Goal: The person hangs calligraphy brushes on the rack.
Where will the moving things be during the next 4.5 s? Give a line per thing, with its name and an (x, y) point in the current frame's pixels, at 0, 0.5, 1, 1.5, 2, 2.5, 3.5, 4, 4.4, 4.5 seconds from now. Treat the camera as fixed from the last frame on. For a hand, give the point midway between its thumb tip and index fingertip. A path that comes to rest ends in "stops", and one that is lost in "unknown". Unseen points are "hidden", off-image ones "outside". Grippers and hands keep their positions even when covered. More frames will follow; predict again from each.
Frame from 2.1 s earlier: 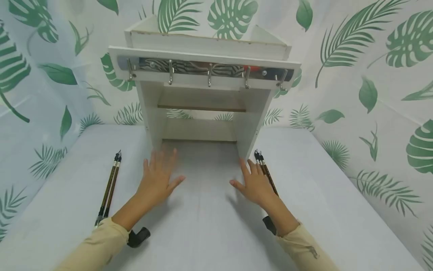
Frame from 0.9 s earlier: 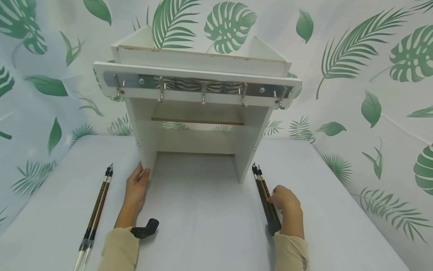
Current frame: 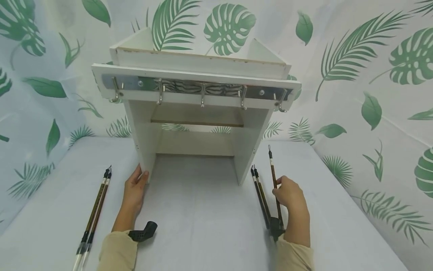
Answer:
reddish-brown calligraphy brush: (275, 186) (285, 174) (283, 164) (280, 162) (276, 163) (267, 153) (263, 149) stops
right hand: (283, 188) (293, 173) (290, 166) (287, 165) (282, 165) (268, 162) (268, 195) (266, 199) (266, 196) (268, 196)

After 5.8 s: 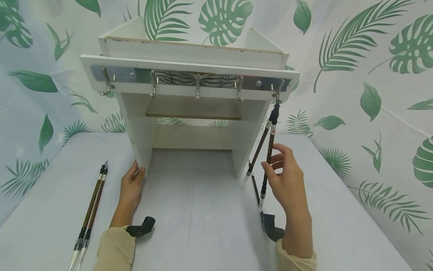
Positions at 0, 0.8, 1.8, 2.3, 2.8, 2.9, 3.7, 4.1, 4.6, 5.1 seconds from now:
olive-brown calligraphy brush: (269, 152) (252, 152) (244, 152) (234, 151) (232, 148) (232, 148) (227, 141) stops
right hand: (275, 154) (261, 155) (252, 155) (242, 155) (237, 159) (236, 161) (244, 165) (263, 172) (264, 198) (269, 191)

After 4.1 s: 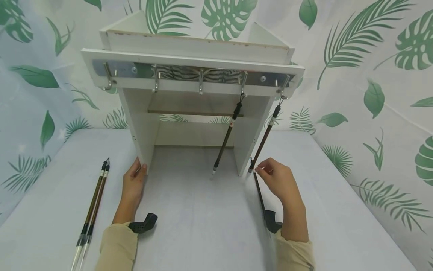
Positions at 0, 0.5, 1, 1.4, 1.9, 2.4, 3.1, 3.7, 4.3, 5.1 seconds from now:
dark calligraphy brush: (259, 193) (260, 192) (265, 187) (267, 169) (282, 144) (277, 136) (224, 140) (215, 140) (215, 139) (219, 139)
right hand: (265, 169) (266, 196) (271, 188) (276, 169) (287, 155) (280, 150) (235, 160) (228, 161) (228, 159) (234, 157)

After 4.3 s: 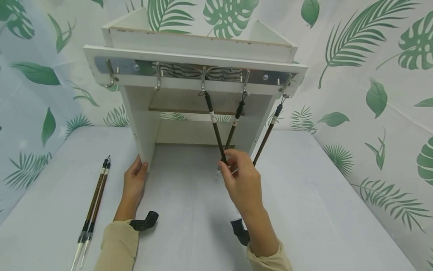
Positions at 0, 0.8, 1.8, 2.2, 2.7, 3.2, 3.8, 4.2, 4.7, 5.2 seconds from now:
dark calligraphy brush: (219, 138) (222, 138) (229, 135) (229, 135) (228, 134) (229, 135) (225, 138) (219, 141) (211, 142) (204, 144)
right hand: (230, 158) (235, 156) (248, 152) (248, 151) (249, 150) (252, 151) (245, 153) (234, 155) (224, 157) (216, 162)

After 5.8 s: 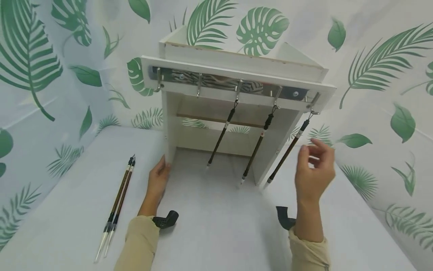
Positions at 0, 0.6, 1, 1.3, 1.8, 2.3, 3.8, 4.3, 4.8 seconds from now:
reddish-brown calligraphy brush: (122, 196) (122, 196) (122, 196) (122, 196) (126, 182) (129, 186) (132, 154) (142, 145) (148, 139)
left hand: (176, 158) (175, 157) (175, 159) (155, 160) (138, 175) (138, 180) (142, 143) (152, 136) (156, 132)
right hand: (313, 142) (286, 141) (284, 144) stops

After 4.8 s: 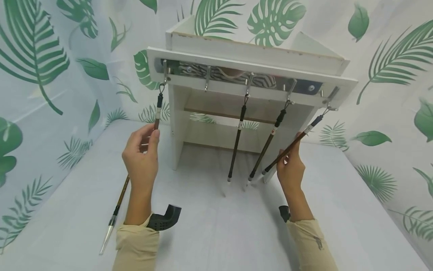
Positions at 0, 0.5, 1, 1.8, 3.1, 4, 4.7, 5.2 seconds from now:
reddish-brown calligraphy brush: (155, 135) (154, 134) (156, 134) (167, 130) (163, 127) (168, 129) stops
golden-brown calligraphy brush: (124, 190) (124, 190) (124, 190) (124, 190) (124, 190) (127, 180) (131, 182) (124, 152)
left hand: (163, 128) (164, 127) (166, 127) (176, 132) (175, 161) (139, 174) (140, 180) (130, 146)

